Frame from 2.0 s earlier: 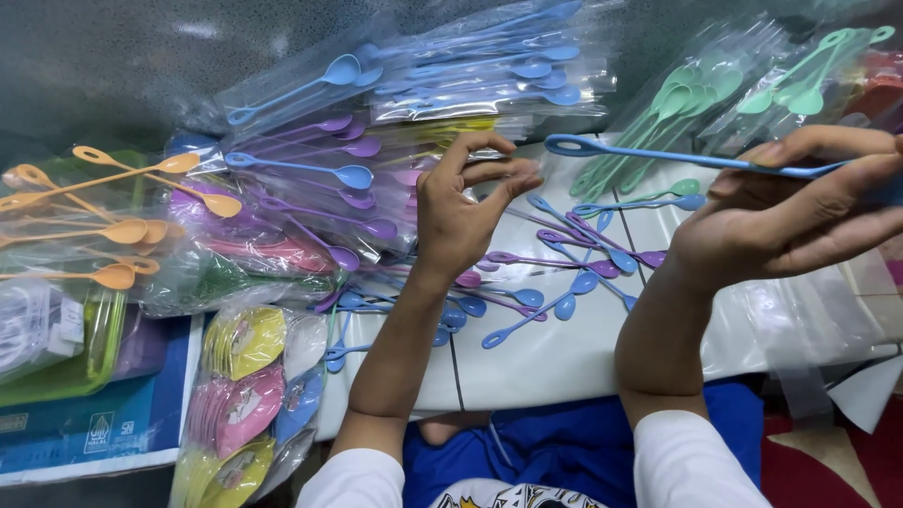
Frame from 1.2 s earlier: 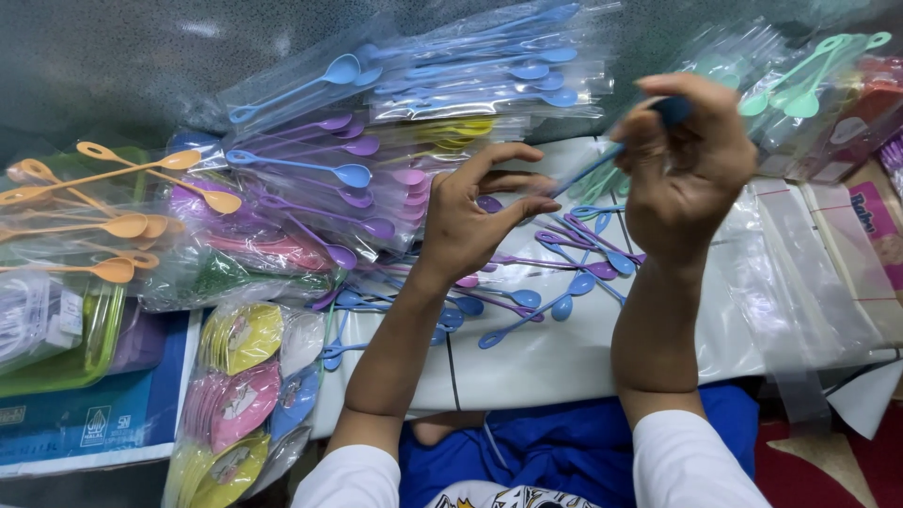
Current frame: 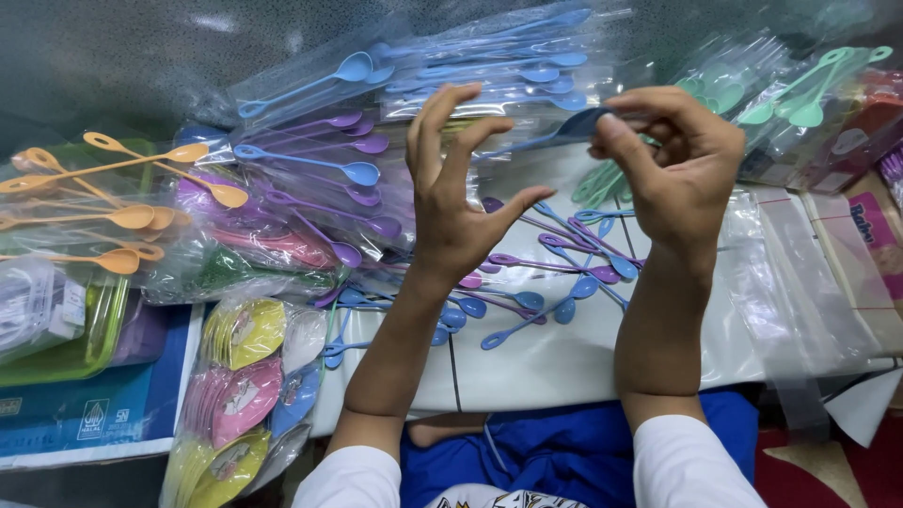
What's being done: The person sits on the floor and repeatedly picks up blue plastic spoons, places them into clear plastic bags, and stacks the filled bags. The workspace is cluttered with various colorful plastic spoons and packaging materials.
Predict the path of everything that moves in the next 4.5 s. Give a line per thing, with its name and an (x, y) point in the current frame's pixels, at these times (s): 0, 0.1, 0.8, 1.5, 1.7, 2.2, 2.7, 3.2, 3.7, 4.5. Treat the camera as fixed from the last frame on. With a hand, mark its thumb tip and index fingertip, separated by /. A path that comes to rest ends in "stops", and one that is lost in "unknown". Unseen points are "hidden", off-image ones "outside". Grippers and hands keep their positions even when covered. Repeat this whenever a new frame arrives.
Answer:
blue long-handled spoon: (525, 144) (542, 110) (579, 26) (502, 15) (511, 26) (506, 30) (481, 23) (423, 51) (388, 66) (307, 91)
clear plastic sleeve: (533, 141) (556, 104) (586, 26) (509, 17) (521, 26) (517, 29) (489, 20) (432, 47) (397, 62) (312, 89)
left hand: (550, 182)/(505, 124) (536, 163)/(495, 116) (523, 152)/(504, 114) (536, 160)/(519, 125) (535, 160)/(518, 125) (537, 160)/(519, 121) (525, 159)/(509, 121) (533, 174)/(524, 139) (521, 170)/(510, 140) (561, 369)/(579, 312)
right hand: (602, 116)/(610, 103) (634, 93)/(642, 85) (682, 37)/(691, 23) (581, 54)/outside (571, 55)/outside (595, 35)/outside outside (533, 53)/(530, 12) (483, 63)/(486, 45) (328, 268)/(328, 239)

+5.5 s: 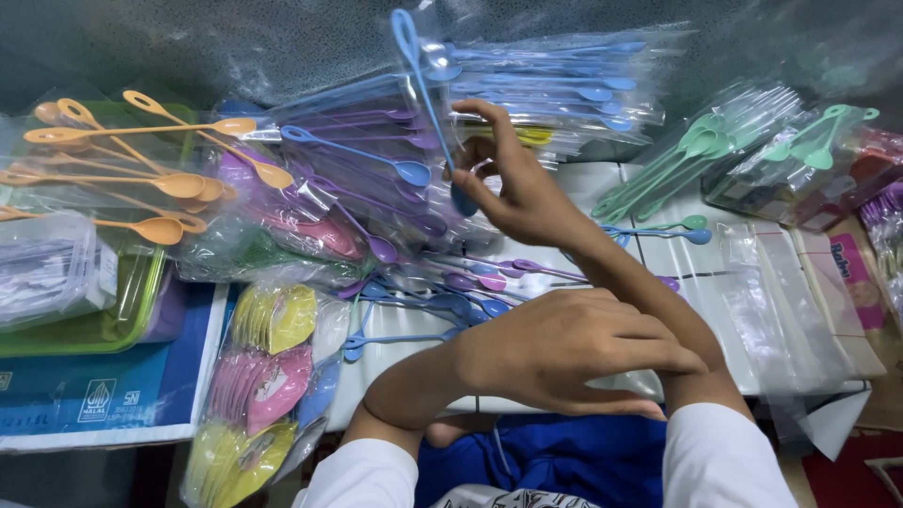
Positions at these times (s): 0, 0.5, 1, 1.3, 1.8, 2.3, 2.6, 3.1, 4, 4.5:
blue spoon in clear sleeve: (430, 113) (386, 56) (408, 53) (371, 82) stops
blue long-handled spoon: (598, 246) (598, 246) (598, 246) (598, 246) (598, 246) (598, 246) (598, 246) (600, 240) (603, 229) (692, 190)
clear plastic sleeve: hidden hidden hidden hidden (743, 274) (741, 280) (745, 276) (644, 216) (588, 168) (588, 162)
left hand: (658, 416)/(700, 366) (658, 400)/(697, 354) (663, 400)/(698, 348) (659, 388)/(688, 340) (613, 321)/(633, 268) (618, 317)/(639, 260) (623, 312)/(643, 250) (652, 248)/(658, 182) (586, 169)/(596, 165) (584, 180)/(579, 153)
right hand: (453, 177)/(455, 114) (463, 72)/(457, 29) (464, 18)/outside (512, 88)/(521, 71) (707, 295)/(739, 277) (724, 286)/(746, 272) (733, 274)/(738, 273) (653, 205)/(666, 200) (591, 217)/(588, 212) (706, 137)/(691, 111)

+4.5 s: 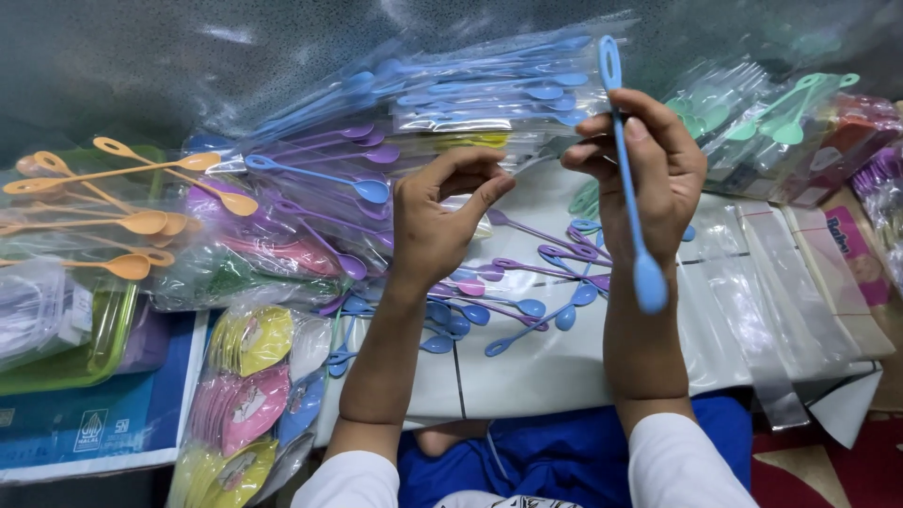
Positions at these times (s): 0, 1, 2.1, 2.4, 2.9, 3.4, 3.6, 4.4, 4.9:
blue long-handled spoon: (629, 181) (706, 80) (647, 103) (616, 115) (604, 143) (512, 187) (497, 194) (538, 184) (568, 176)
clear plastic sleeve: (515, 164) (541, 161) (536, 166) (537, 168) (554, 163) (517, 180) (507, 185) (556, 191) (578, 172)
left hand: (513, 181)/(504, 156) (532, 180)/(530, 160) (529, 176)/(527, 162) (538, 179)/(533, 170) (532, 181)/(527, 172) (516, 168)/(509, 154) (514, 166)/(507, 151) (557, 213)/(554, 193) (540, 181)/(538, 159)
right hand: (630, 127)/(615, 101) (629, 112)/(613, 125) (562, 141)/(584, 125) (578, 136)/(537, 118) (609, 106)/(687, 38) (570, 136)/(575, 132) (567, 145)/(553, 140) (556, 217)/(556, 202) (699, 140)/(667, 154)

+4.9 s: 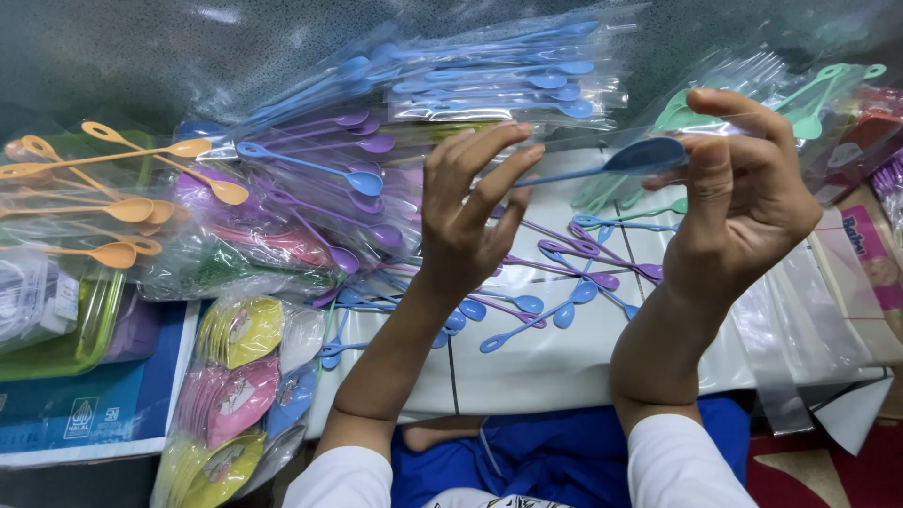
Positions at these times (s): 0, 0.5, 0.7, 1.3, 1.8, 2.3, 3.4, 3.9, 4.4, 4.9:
blue long-handled spoon: (562, 176) (464, 134) (440, 122) (407, 114) (379, 60) (361, 64) (340, 137) hidden hidden hidden
clear plastic sleeve: (571, 172) (478, 131) (454, 120) (422, 115) (390, 63) (381, 69) (348, 133) hidden hidden hidden
left hand: (537, 178)/(534, 155) (447, 129)/(471, 112) (436, 119)/(447, 102) (417, 116)/(411, 90) (472, 125)/(448, 95) (461, 121)/(439, 72) (584, 293)/(570, 229) (543, 376)/(540, 360) (535, 369)/(534, 361) (525, 349)/(522, 344)
right hand: (708, 138)/(673, 152) (584, 142)/(562, 124) (564, 140)/(552, 112) (518, 154)/(506, 126) (499, 127)/(478, 92) (515, 110)/(517, 76) (708, 286)/(731, 260) (714, 287)/(732, 265) (746, 306)/(749, 269) (746, 303)/(741, 267)

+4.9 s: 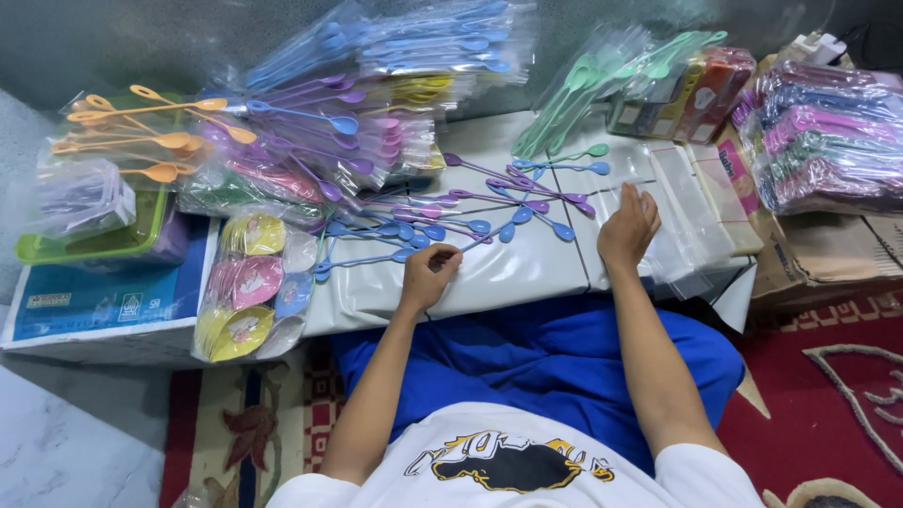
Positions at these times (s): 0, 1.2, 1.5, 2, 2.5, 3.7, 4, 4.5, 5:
blue long-handled spoon: (532, 212) (532, 212) (532, 212) (532, 212) (534, 202) (497, 207) (499, 205) stops
clear plastic sleeve: (631, 195) (582, 193) (511, 215) (428, 197) (443, 236) (425, 209) stops
left hand: (462, 255)/(461, 253) (475, 243)/(472, 237) (511, 216)/(504, 197) (425, 191)/(419, 189) (453, 239)/(447, 233) (454, 212)/(445, 206) (448, 212)/(440, 210) (445, 208)/(438, 206) (449, 204)/(440, 203)
right hand: (628, 213)/(623, 187) (587, 194)/(578, 182) (519, 212)/(528, 180) (546, 207)/(552, 196) (561, 211)/(559, 205) (514, 215)/(515, 210) (517, 215)/(516, 211) (527, 211)/(526, 202) (529, 210)/(528, 199)

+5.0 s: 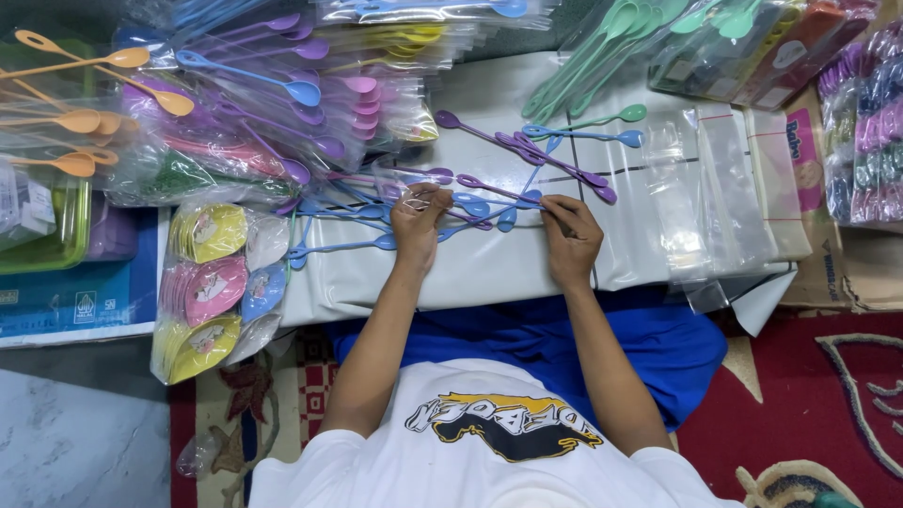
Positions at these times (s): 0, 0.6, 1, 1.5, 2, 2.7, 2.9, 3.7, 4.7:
blue long-handled spoon: (514, 198) (508, 204) (490, 206) (483, 204) (474, 198) (463, 209) (461, 212) (447, 209) (444, 209)
clear plastic sleeve: (420, 193) (423, 191) (433, 194) (442, 196) (462, 194) (465, 208) (464, 211) (455, 207) (454, 206)
left hand: (446, 191)/(435, 187) (451, 189)/(439, 186) (458, 194)/(443, 186) (460, 195)/(446, 184) (466, 198)/(451, 191) (527, 223)/(512, 214) (528, 228)/(510, 216) (536, 233)/(513, 216) (465, 208)/(459, 203)
right hand: (542, 210)/(542, 198) (546, 210)/(541, 200) (539, 222)/(528, 194) (542, 206)/(551, 191) (539, 208)/(539, 201) (532, 215)/(537, 205) (531, 217)/(538, 205) (515, 215)/(533, 185) (492, 199)/(513, 181)

